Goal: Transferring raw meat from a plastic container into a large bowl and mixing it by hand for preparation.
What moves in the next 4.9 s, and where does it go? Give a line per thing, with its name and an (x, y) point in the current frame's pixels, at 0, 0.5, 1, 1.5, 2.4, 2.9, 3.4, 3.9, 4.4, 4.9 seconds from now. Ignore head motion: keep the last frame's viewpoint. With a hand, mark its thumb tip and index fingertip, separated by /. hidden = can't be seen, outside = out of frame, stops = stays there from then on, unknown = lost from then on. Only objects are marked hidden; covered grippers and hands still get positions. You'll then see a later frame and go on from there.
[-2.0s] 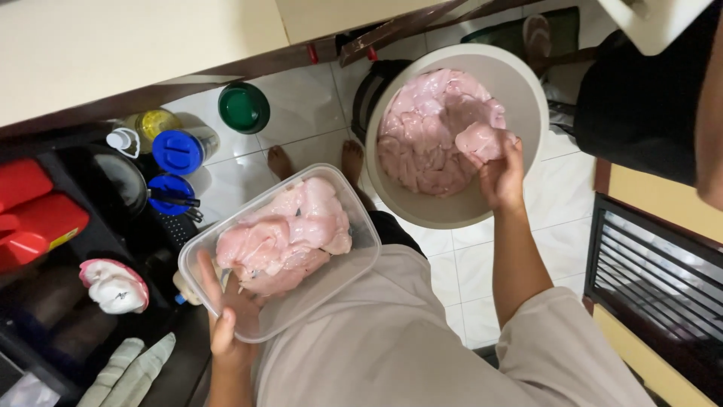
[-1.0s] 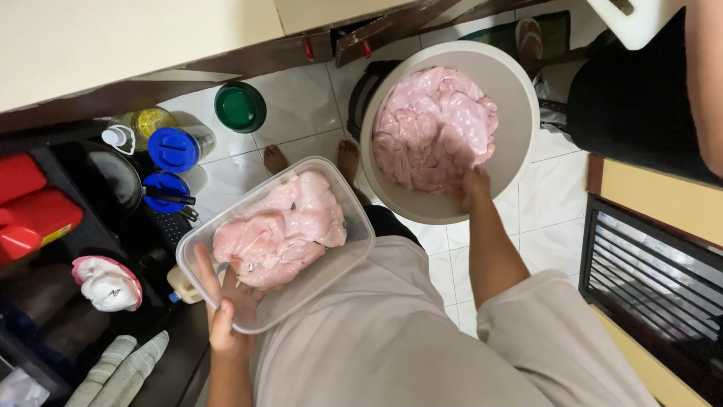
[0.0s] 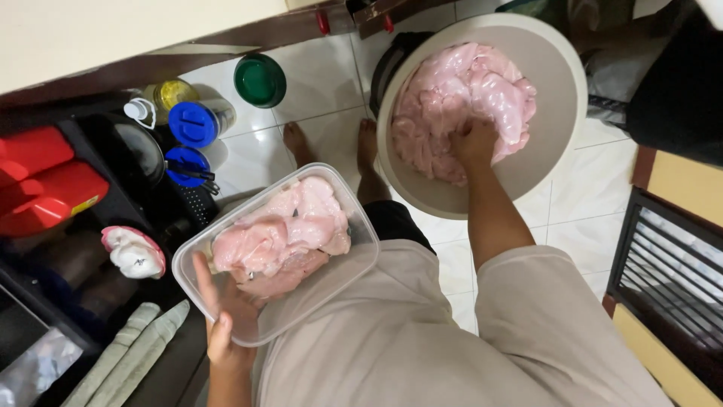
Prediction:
clear plastic container: (278, 253) (291, 240) (319, 216) (319, 216) (266, 236) (251, 237) (291, 198) (248, 271) (240, 240) (230, 310)
small raw chicken piece: hidden (491, 127) (561, 156) (560, 171) hidden hidden hidden hidden hidden hidden
folded raw chicken piece: (249, 245) (262, 233) (286, 207) (282, 211) (230, 237) (211, 245) (231, 188) (229, 231) outside outside
left hand: (226, 316)/(190, 253) (243, 300)/(212, 236) (258, 279)/(230, 199) (256, 278)/(224, 200) (213, 305)/(176, 238) (189, 302)/(176, 254) (229, 247)/(168, 168) (192, 282)/(151, 178) (160, 248)/(171, 175) (132, 280)/(182, 194)
right hand: (455, 135)/(463, 136) (498, 133)/(505, 142) (566, 174)/(584, 162) (571, 190)/(574, 168) (482, 160)/(483, 156) (424, 136)/(430, 128) (469, 194)/(474, 177) (241, 233)/(236, 223) outside outside

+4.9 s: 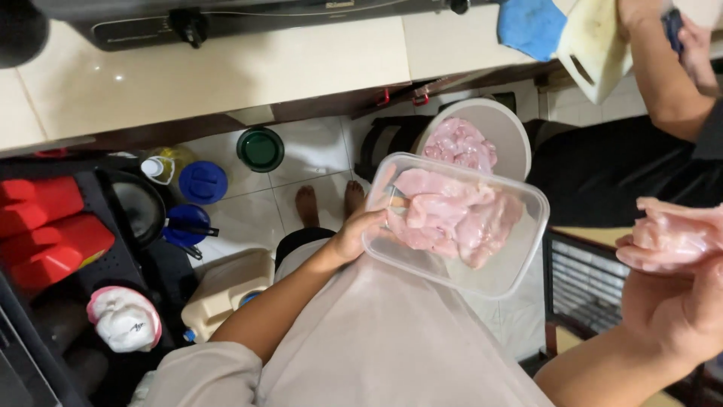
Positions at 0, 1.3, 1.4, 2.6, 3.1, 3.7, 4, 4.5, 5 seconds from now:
clear plastic container: (455, 224) (447, 195) (448, 195) (437, 193) (433, 192) (434, 194) (429, 192) (420, 192) (366, 168)
long raw chicken fillet: hidden hidden hidden (511, 208) (522, 211) (433, 222) (483, 223) hidden hidden
left hand: (388, 210)/(392, 166) (411, 210)/(391, 153) (413, 212)/(392, 154) (387, 198)/(373, 153) (384, 196)/(371, 151) (385, 193)/(369, 147) (384, 196)/(369, 145) (370, 195)/(355, 151) (306, 176)/(310, 149)
right hand: (720, 262)/(664, 214) (433, 206)/(427, 193) (416, 204)/(419, 193) (542, 214)/(542, 217) (551, 216)/(553, 226) (439, 229)/(445, 203) (465, 216)/(465, 201) (475, 199)/(473, 180) (502, 251)/(495, 250)

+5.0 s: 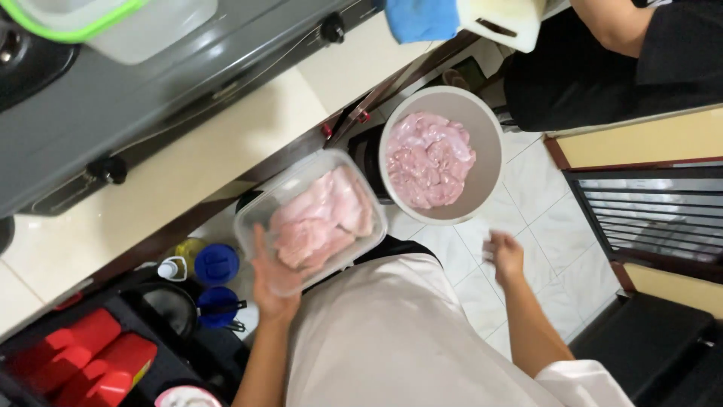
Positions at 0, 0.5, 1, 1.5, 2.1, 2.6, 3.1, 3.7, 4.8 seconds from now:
clear plastic container: (311, 222) (322, 192) (360, 210) (368, 217) (374, 215) (373, 220) (373, 225) (374, 226) (379, 233)
thin raw chicken piece: hidden hidden hidden hidden hidden hidden (449, 147) (470, 136) hidden
left hand: (253, 256)/(254, 227) (285, 233)/(274, 205) (349, 238)/(324, 222) (358, 237)/(328, 227) (363, 237)/(334, 226) (362, 246)/(331, 235) (362, 250)/(333, 239) (364, 255)/(333, 242) (372, 254)/(332, 248)
right hand: (494, 232)/(489, 233) (474, 211)/(470, 215) (469, 178)/(469, 177) (448, 159)/(446, 161) (437, 158)/(442, 159) (456, 162)/(447, 156) (447, 153)/(450, 152) (471, 141)/(475, 140) (415, 151)/(417, 158)

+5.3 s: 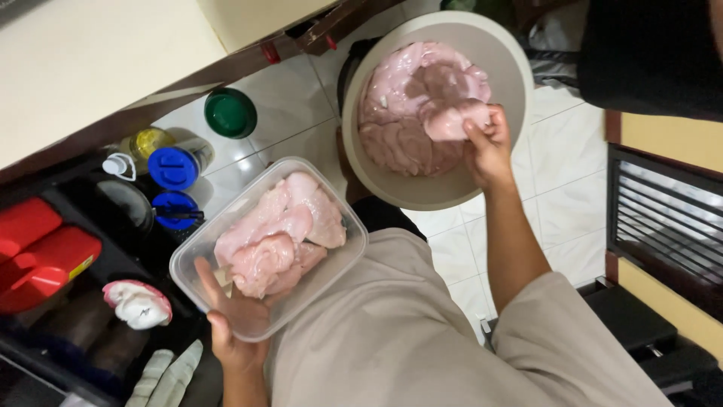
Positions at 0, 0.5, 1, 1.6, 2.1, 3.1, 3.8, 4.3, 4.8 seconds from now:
clear plastic container: (269, 248) (286, 236) (271, 251) (296, 260) (308, 255) (278, 248) (197, 235) (232, 240) (230, 251)
plump raw chicken piece: (454, 121) (493, 171) (420, 127) hidden hidden hidden hidden hidden hidden
left hand: (211, 315)/(200, 259) (221, 298)/(209, 238) (217, 316)/(200, 259) (249, 314)/(225, 263) (260, 312)/(237, 257) (215, 314)/(203, 258) (127, 331)/(124, 268) (158, 346)/(134, 268) (178, 322)/(157, 278)
right hand: (465, 123)/(477, 116) (516, 172)/(517, 161) (437, 125)/(441, 115) (463, 99)/(467, 96) (432, 128)/(431, 130) (430, 162)/(428, 156) (408, 168)/(407, 162) (431, 171)/(434, 165) (410, 152)/(416, 149)

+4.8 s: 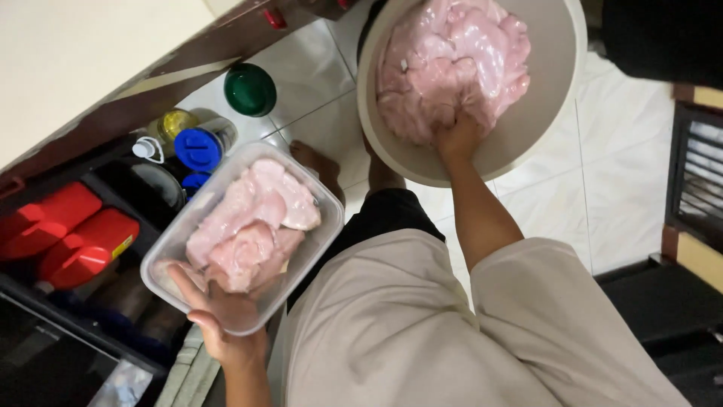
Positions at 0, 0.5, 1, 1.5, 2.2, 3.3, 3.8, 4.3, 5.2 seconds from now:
clear plastic container: (243, 237) (269, 230) (258, 236) (256, 240) (280, 216) (257, 226) (248, 235) (261, 231) (269, 228)
small raw chicken piece: hidden (474, 131) (454, 75) (454, 75) hidden hidden hidden hidden hidden
smooth raw chicken strip: hidden hidden hidden hidden (478, 151) (246, 234) (241, 234) (250, 231) (258, 228)
left hand: (190, 313)/(172, 266) (215, 305)/(194, 255) (206, 305)/(185, 263) (206, 309)/(186, 266) (230, 278)/(215, 233) (206, 288)/(205, 251) (194, 304)/(184, 261) (209, 298)/(200, 257) (219, 292)/(211, 251)
right hand: (440, 123)/(447, 119) (477, 132)/(483, 135) (455, 115)/(461, 104) (438, 116)/(433, 105) (478, 179)/(494, 168) (438, 112)/(435, 109) (390, 118)/(391, 114) (412, 100)/(419, 86) (447, 142)/(456, 139)

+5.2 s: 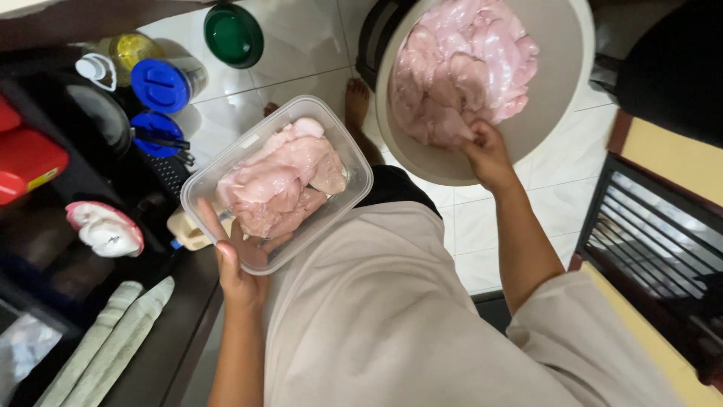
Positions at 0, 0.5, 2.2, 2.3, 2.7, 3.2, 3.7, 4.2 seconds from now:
clear plastic container: (277, 184) (293, 181) (283, 196) (283, 196) (292, 184) (296, 186) (297, 177) (327, 164)
smooth raw chicken strip: (264, 182) (277, 179) (271, 187) (270, 186) (277, 173) (280, 173) (281, 162) (307, 151)
thin raw chicken piece: (447, 127) (479, 138) hidden hidden hidden hidden hidden hidden
large raw chicken fillet: (502, 59) (502, 59) (502, 59) (502, 59) (502, 59) (502, 59) (483, 59) (499, 101)
left hand: (217, 243)/(201, 198) (233, 237)/(212, 190) (234, 250)/(205, 211) (235, 250)/(205, 210) (240, 235)/(211, 194) (242, 221)/(210, 185) (243, 227)/(215, 185) (259, 215)/(232, 161)
right hand: (456, 136)/(465, 135) (487, 143)/(489, 130) (429, 30)/(424, 28) (407, 57)/(407, 39) (461, 79)/(473, 51) (441, 7)/(448, 18) (501, 48)/(515, 35) (494, 112)/(528, 82)

